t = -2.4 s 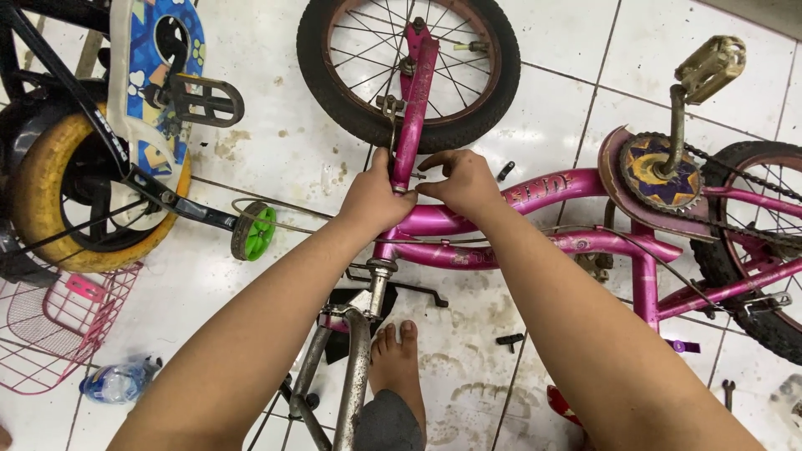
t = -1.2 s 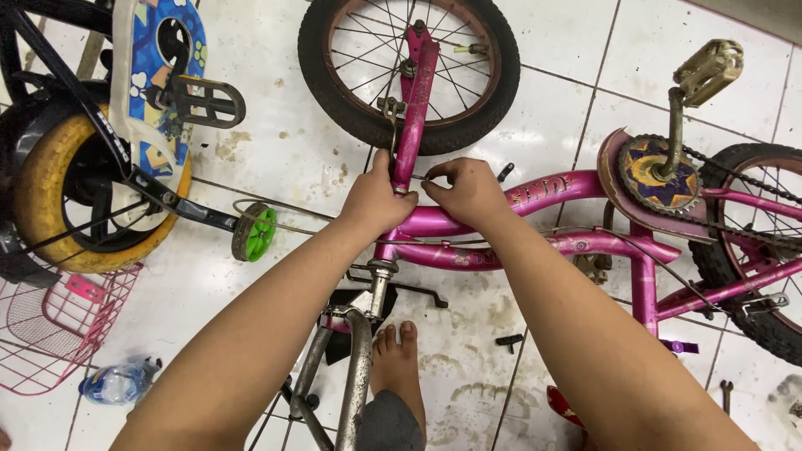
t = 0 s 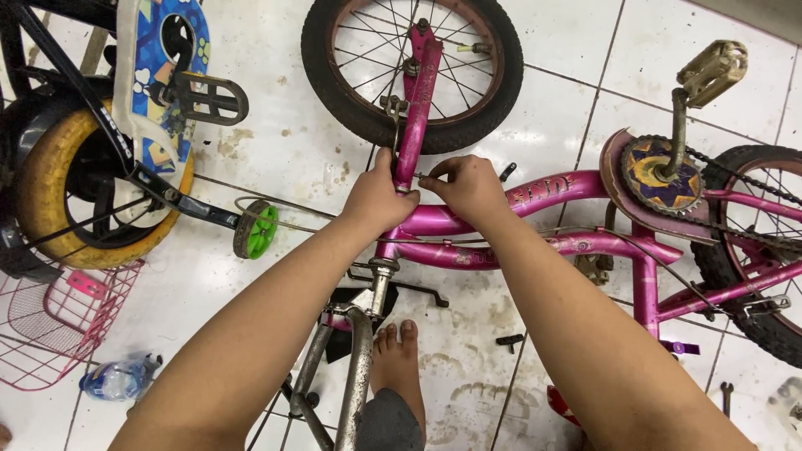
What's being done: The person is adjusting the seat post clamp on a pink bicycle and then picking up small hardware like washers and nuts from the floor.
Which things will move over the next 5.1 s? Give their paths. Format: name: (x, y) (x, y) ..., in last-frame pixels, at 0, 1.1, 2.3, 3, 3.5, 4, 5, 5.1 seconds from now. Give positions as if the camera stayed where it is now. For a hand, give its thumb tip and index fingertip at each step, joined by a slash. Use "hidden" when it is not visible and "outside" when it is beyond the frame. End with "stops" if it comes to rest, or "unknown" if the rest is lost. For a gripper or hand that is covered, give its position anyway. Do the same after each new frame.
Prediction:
right hand: (427, 182)/(433, 176) (450, 160)/(445, 153) (432, 186)/(432, 171) (431, 185)/(432, 178) (432, 180)/(431, 179) (429, 176)/(428, 182) (423, 180)/(436, 173) (426, 182)/(435, 179)

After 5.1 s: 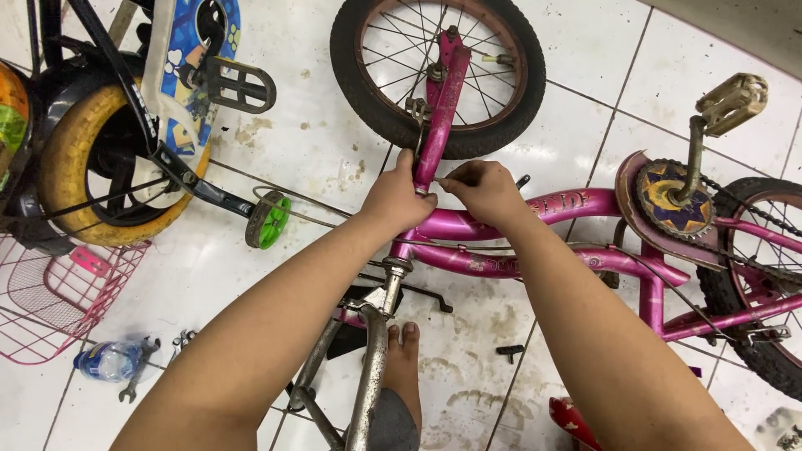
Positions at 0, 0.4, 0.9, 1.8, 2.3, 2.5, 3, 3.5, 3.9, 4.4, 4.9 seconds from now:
right hand: (445, 184)/(453, 182) (441, 169)/(455, 178) (440, 188)/(451, 182) (442, 187)/(450, 181) (443, 183)/(450, 180) (444, 167)/(452, 176) (440, 185)/(450, 176) (445, 178)/(446, 185) (443, 177)/(445, 184) (441, 169)/(444, 184) (436, 177)/(446, 174)

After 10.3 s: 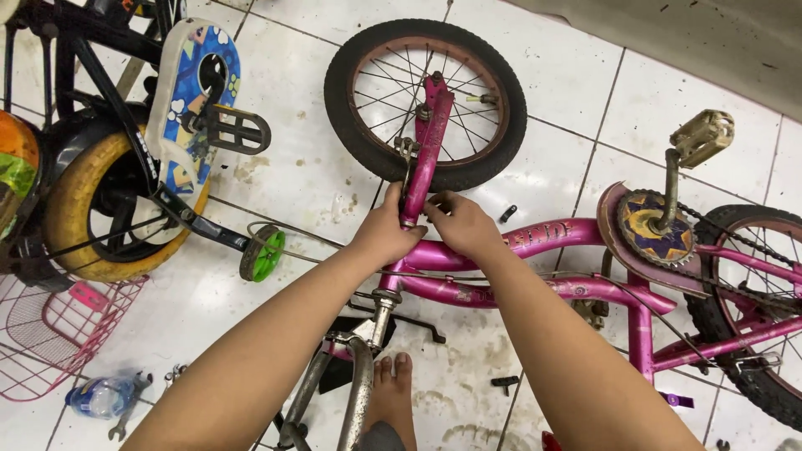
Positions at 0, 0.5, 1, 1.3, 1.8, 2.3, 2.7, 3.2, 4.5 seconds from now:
left hand: (425, 232)/(406, 191) (426, 232)/(406, 190) (426, 230)/(404, 195) (427, 230)/(404, 182) (429, 230)/(412, 164) stops

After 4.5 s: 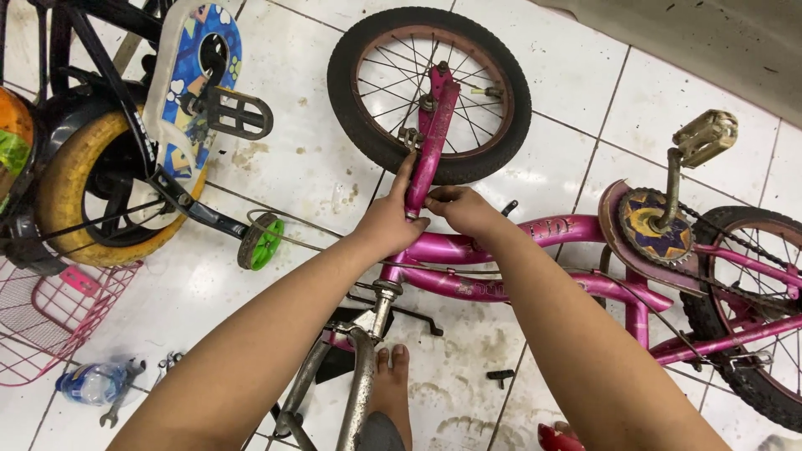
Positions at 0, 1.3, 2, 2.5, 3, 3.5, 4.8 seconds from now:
left hand: (431, 223)/(415, 156) (431, 223)/(415, 155) (433, 223)/(417, 153) (414, 225)/(402, 171) (375, 215)/(374, 184) (360, 308)/(348, 250) (430, 187)/(411, 157)
right hand: (426, 201)/(429, 199) (430, 206)/(427, 203) (432, 201)/(426, 205) (428, 200)/(428, 206) (468, 218)/(469, 214) (540, 305)/(535, 283) (480, 303)/(499, 246)

